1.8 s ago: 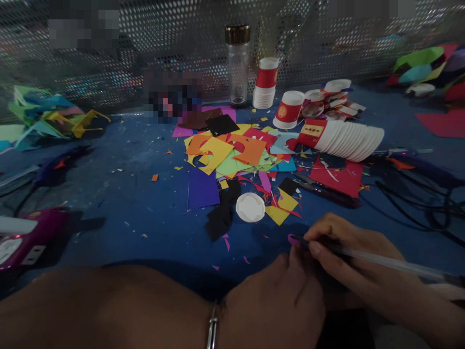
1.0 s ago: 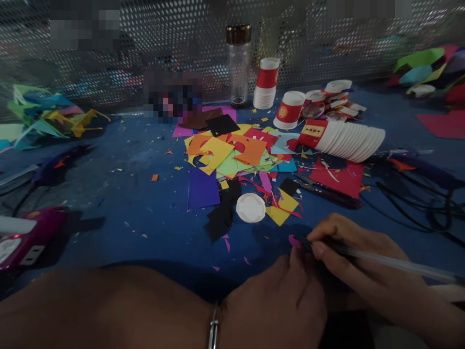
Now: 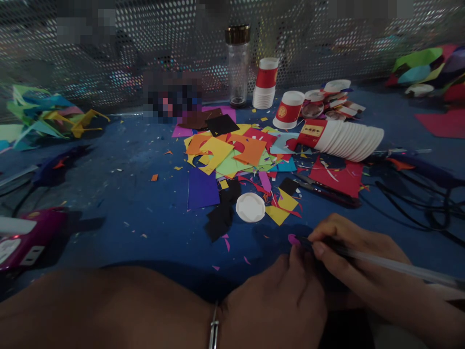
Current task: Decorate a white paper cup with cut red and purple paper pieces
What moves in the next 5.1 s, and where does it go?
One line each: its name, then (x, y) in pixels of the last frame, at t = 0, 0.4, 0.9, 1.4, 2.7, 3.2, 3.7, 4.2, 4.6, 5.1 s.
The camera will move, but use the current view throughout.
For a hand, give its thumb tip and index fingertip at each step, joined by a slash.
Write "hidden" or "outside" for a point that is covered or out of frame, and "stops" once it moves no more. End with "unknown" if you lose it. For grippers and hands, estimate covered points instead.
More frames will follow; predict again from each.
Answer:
left hand: (309, 313)/(307, 279) (308, 312)/(309, 281) (306, 312)/(308, 281) (308, 311)/(308, 281) (308, 309)/(308, 281) (306, 305)/(309, 280) stops

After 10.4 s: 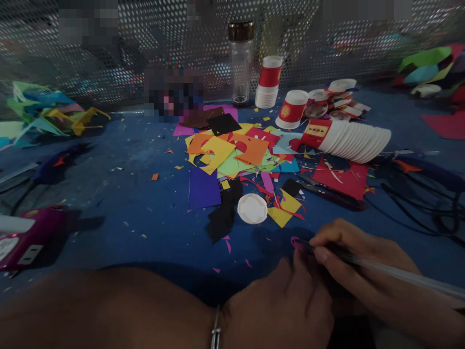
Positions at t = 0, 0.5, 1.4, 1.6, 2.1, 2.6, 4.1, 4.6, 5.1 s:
clear pen with black grip: (376, 267) (376, 268) (391, 266) (372, 251) (335, 241) (338, 241) (349, 237) stops
small purple paper cutout: (299, 244) (298, 244) (299, 245) (299, 246) hidden hidden (284, 236) stops
dark blue glue gun with orange trigger: (434, 171) (434, 171) (434, 171) (434, 171) (434, 171) (434, 171) (434, 171) outside outside
left hand: (309, 310)/(314, 288) (308, 310)/(313, 288) (328, 318)/(318, 281) (324, 324)/(319, 284) (313, 286)/(300, 268) (318, 266)/(291, 232) (239, 176)/(240, 178) (243, 176)/(247, 176) (286, 190)/(277, 178)
right hand: (316, 245)/(311, 254) (314, 247)/(310, 255) (324, 235)/(311, 230) (328, 224)/(308, 219) (327, 224)/(305, 219) (317, 231)/(304, 231) (413, 169)/(428, 171) unknown

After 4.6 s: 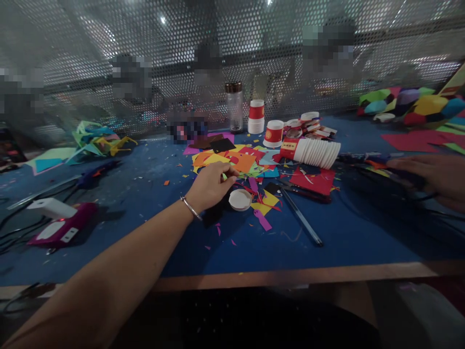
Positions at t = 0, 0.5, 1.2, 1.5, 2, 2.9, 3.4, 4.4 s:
small black paper piece: (272, 188) (269, 184) (253, 157) (236, 166) (239, 164) (246, 168) stops
dark blue glue gun with orange trigger: (392, 166) (413, 160) (379, 146) (361, 139) (297, 148) (293, 160) stops
left hand: (233, 178)/(237, 179) (268, 190)/(262, 182) (249, 160)/(253, 149) (233, 168)/(236, 161) (238, 173)/(239, 159) (245, 177)/(247, 163) stops

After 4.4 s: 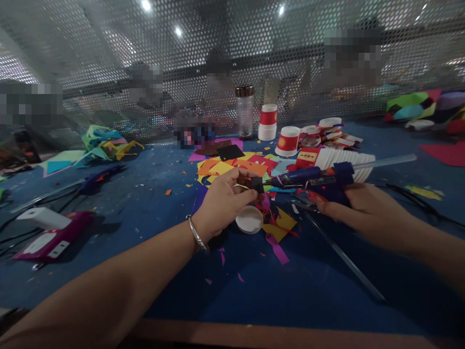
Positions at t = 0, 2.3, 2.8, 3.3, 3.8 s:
small purple paper cutout: (278, 250) (278, 250) (278, 250) (279, 244) (290, 191)
small black paper piece: (256, 184) (252, 182) (251, 184) (253, 185) (261, 196)
dark blue glue gun with orange trigger: (321, 180) hidden (403, 191) stops
left hand: (257, 195)/(258, 179) (252, 190)/(251, 175) (252, 192)/(252, 177) (254, 192)/(250, 177) (268, 208)/(266, 188)
right hand: (316, 199)/(326, 213) (365, 188)/(378, 189) (279, 251)/(271, 240) (277, 243)/(284, 239) (274, 197)/(286, 193)

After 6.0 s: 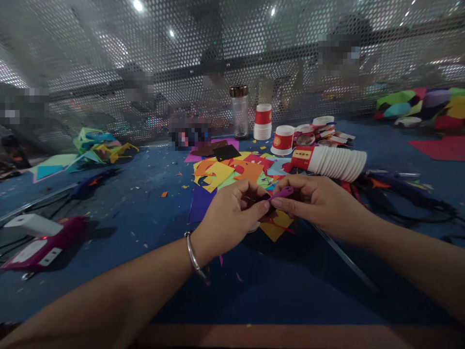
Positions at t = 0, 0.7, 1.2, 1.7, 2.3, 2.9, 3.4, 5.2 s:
small purple paper cutout: (282, 193) (281, 192) (282, 193) (279, 182) (293, 186) (268, 189) (252, 187) (237, 180)
small black paper piece: (267, 202) (267, 201) (267, 202) (266, 198) (276, 206) (277, 194) (269, 193) (255, 184)
left hand: (273, 205)/(264, 200) (270, 202)/(264, 200) (272, 201)/(266, 199) (273, 188)/(261, 178) (289, 194)/(276, 180) (285, 203)/(266, 186) (270, 193)/(254, 179) (257, 188)/(242, 179)
right hand: (265, 206)/(273, 206) (265, 204)/(275, 208) (266, 204)/(274, 208) (270, 207)/(273, 197) (275, 215)/(277, 202) (277, 205)/(274, 198) (279, 194)/(280, 189) unknown

